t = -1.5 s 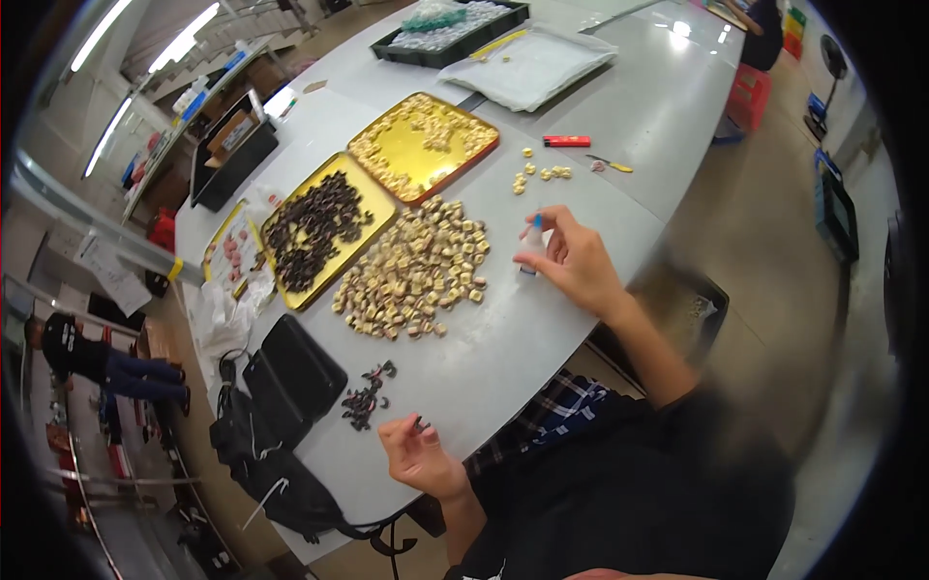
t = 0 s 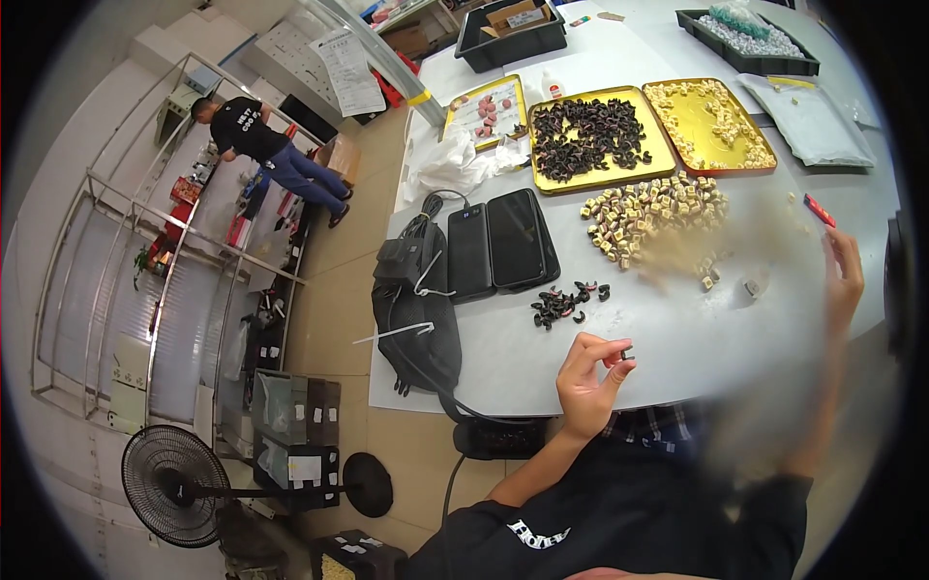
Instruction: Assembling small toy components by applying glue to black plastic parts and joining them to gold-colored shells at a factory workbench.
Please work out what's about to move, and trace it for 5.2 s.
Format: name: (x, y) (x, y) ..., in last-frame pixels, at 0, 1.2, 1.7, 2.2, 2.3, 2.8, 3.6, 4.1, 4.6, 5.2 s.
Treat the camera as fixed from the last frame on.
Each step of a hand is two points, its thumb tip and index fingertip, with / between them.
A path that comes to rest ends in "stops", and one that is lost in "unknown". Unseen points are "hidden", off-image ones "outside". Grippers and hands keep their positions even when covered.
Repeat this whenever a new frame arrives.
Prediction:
curved black plastic part: (626, 355) hidden (630, 364) (629, 366) (629, 367) (641, 360) (656, 359) (650, 385) hidden hidden
cream-gold toy shell: hidden (654, 353) (655, 348) (642, 361) (641, 362) (650, 361) (660, 363) (654, 387) hidden hidden
right hand: (831, 246)/(832, 228) (656, 360)/(659, 339) (656, 355)/(659, 335) (648, 369)/(649, 352) (647, 371)/(649, 355) (656, 360)/(645, 345) (667, 367)/(662, 316) (656, 392)/(662, 336) (657, 295)/(669, 274) (604, 311)/(603, 299)

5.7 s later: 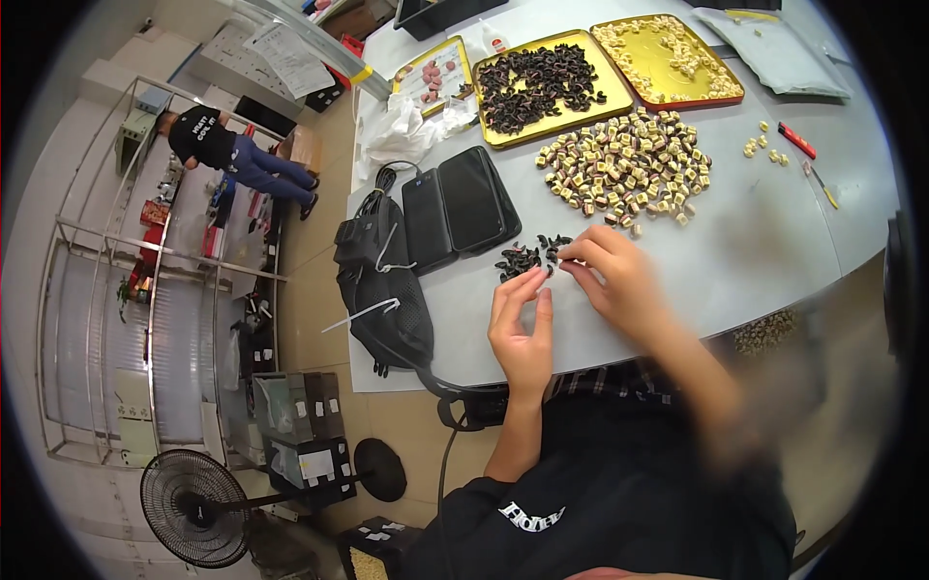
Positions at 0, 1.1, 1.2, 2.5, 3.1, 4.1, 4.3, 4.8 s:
glue bottle with blue nozzle: (740, 212) (740, 212) (740, 212) (727, 250) (681, 262) (671, 266) (671, 266) (678, 262)
curved black plastic part: (559, 260) (594, 308) (595, 309) (583, 318) (592, 319) (601, 327) stops
left hand: (551, 294)/(547, 274) (598, 326)/(593, 298) (598, 326)/(593, 299) (592, 328)/(577, 308) (606, 331)/(589, 308) (617, 341)/(603, 318) stops
right hand: (578, 273)/(572, 260) (623, 313)/(614, 297) (624, 313)/(616, 297) (730, 245)/(729, 220) (714, 236)/(675, 239) (687, 252)/(667, 255) (686, 252)/(666, 254) (694, 250)/(675, 250)

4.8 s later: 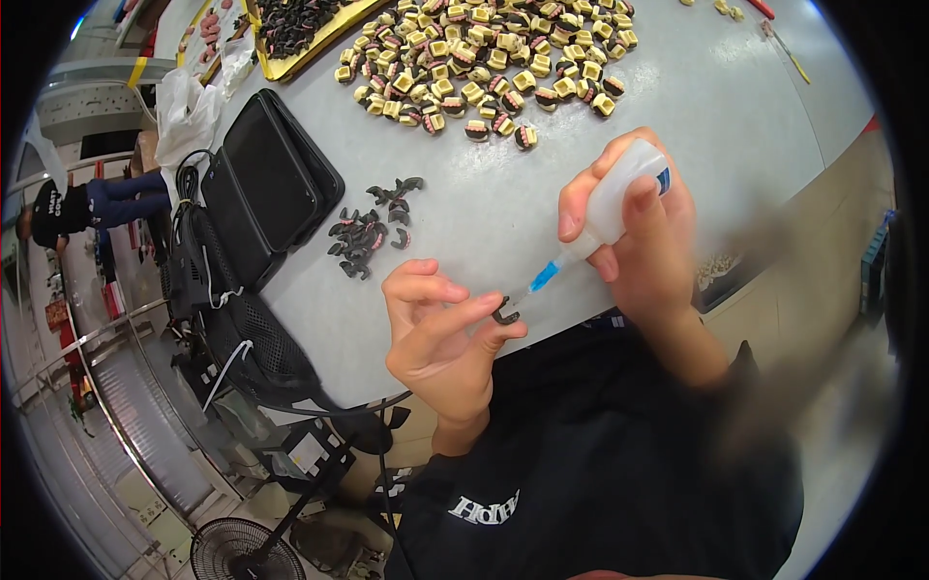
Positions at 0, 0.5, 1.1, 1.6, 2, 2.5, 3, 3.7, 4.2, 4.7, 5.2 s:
glue bottle with blue nozzle: (617, 200) (606, 201) (704, 122) (705, 99) stops
curved black plastic part: (502, 313) (502, 308) (462, 302) (482, 283) (491, 286) (494, 293) (512, 319) (545, 322) (569, 324) stops
cream-gold toy shell: (737, 13) (737, 13) (737, 13) (737, 13) (737, 13) (708, 271) (536, 325) (563, 312) (646, 188) (658, 187) (662, 182)
left hand: (534, 324)/(498, 301) (536, 323)/(497, 297) (486, 310)/(458, 295) (499, 291)/(472, 275) (511, 302)/(481, 282) (514, 303)/(491, 288) (535, 333)/(508, 311) (521, 333)/(501, 307) (465, 316)/(455, 311) (545, 347)/(565, 310) (562, 338)/(526, 335)
right hand: (652, 183)/(605, 172) (642, 186)/(597, 174) (684, 127)/(703, 108) (722, 113)/(759, 85) (737, 19)/(742, 10) (711, 262)/(717, 221) (555, 323)/(546, 271) (558, 316)/(532, 272) (653, 199)/(642, 162) (671, 197)/(655, 159) (678, 194)/(661, 152)

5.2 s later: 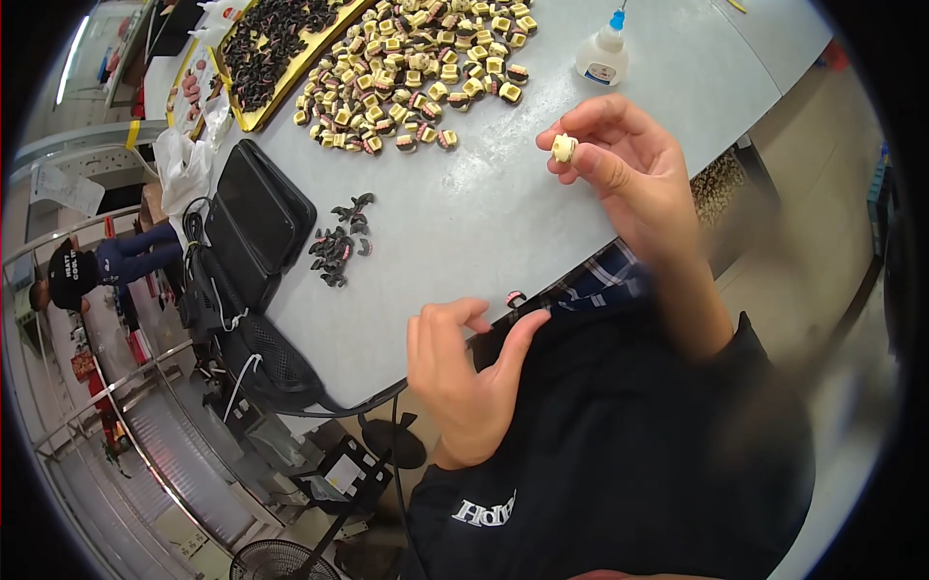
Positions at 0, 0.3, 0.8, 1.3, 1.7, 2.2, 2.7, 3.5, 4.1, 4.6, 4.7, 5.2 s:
curved black plastic part: (515, 299) (515, 299) (510, 298) (510, 293) (511, 291) (441, 320) (448, 320) (475, 311) (473, 318) (493, 315) (493, 303) (523, 250)
cream-gold toy shell: (563, 148) (568, 145) (571, 150) (574, 151) (576, 151) (492, 308) (466, 318) (492, 297) (498, 303) (502, 318) (501, 307) (530, 237)
left hand: (521, 317)/(482, 316) (529, 300)/(491, 305) (520, 303)/(492, 304) (510, 303)/(490, 297) (507, 302)/(494, 292) (447, 349)/(429, 324) (449, 340)/(441, 318) (488, 302)/(464, 288) (496, 312)/(463, 306) (506, 320)/(488, 307) (504, 308)/(485, 292) (443, 303)/(434, 262)

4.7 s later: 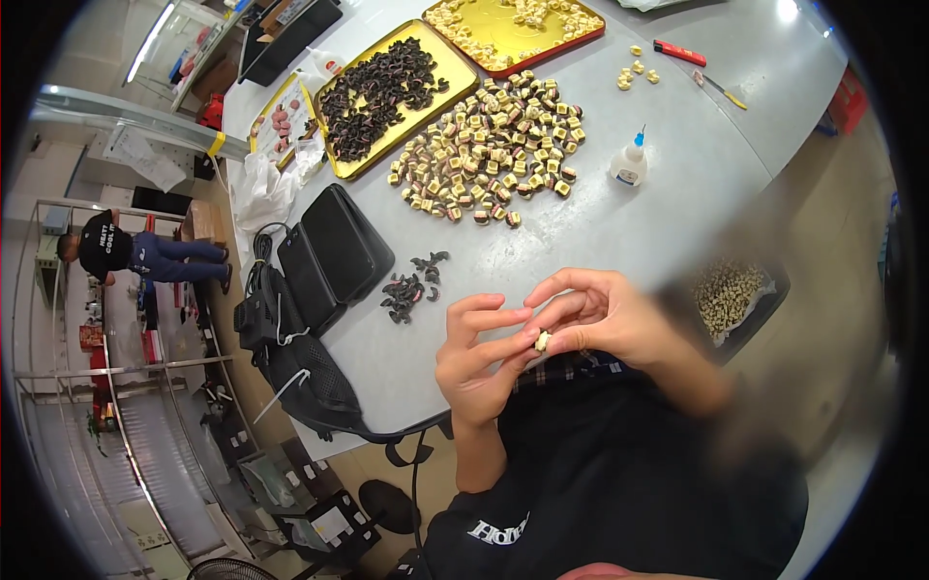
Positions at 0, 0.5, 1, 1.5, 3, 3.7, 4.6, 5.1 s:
curved black plastic part: (540, 335) (565, 295) (554, 350) hidden hidden hidden hidden hidden
cream-gold toy shell: (543, 342) (569, 291) (554, 357) (548, 380) hidden hidden hidden hidden
left hand: (543, 349)/(532, 332) (498, 337)/(494, 307) (554, 360)/(540, 336) (550, 374)/(548, 359) (642, 445)/(687, 459) (586, 389)/(655, 341) (715, 465)/(763, 467) (729, 475)/(748, 449)
right hand: (551, 346)/(531, 303) (572, 298)/(560, 259) (562, 360)/(555, 300) (555, 385)/(541, 314) unknown

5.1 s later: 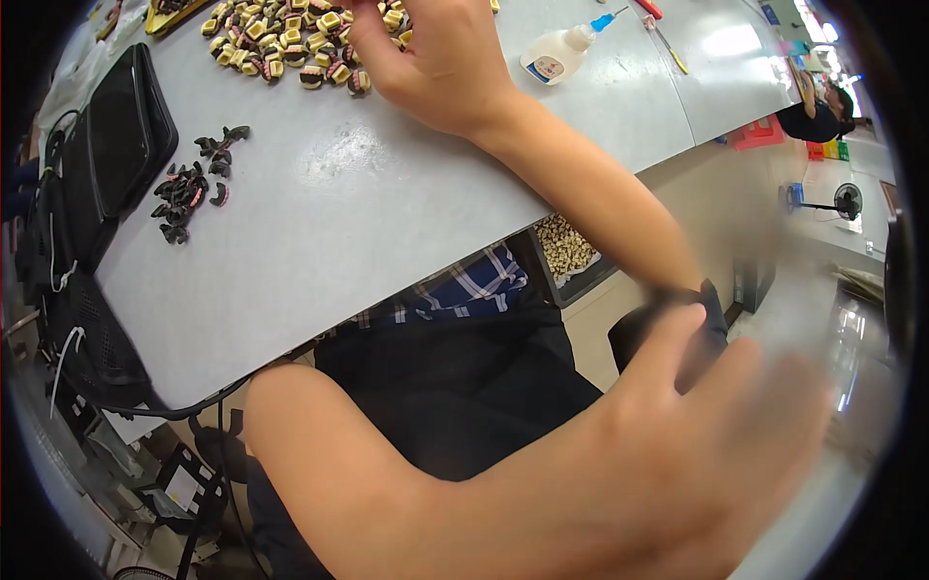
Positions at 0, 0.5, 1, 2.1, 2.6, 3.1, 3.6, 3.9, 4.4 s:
left hand: (715, 498)/(737, 465) (693, 482)/(718, 452) (676, 483)/(710, 455) (645, 517)/(691, 480) (451, 256)/(458, 234) unknown
right hand: outside outside (375, 10)/outside outside (376, 9)/outside outside (267, 117)/(243, 104) (255, 143)/(238, 126) (256, 144)/(246, 128)

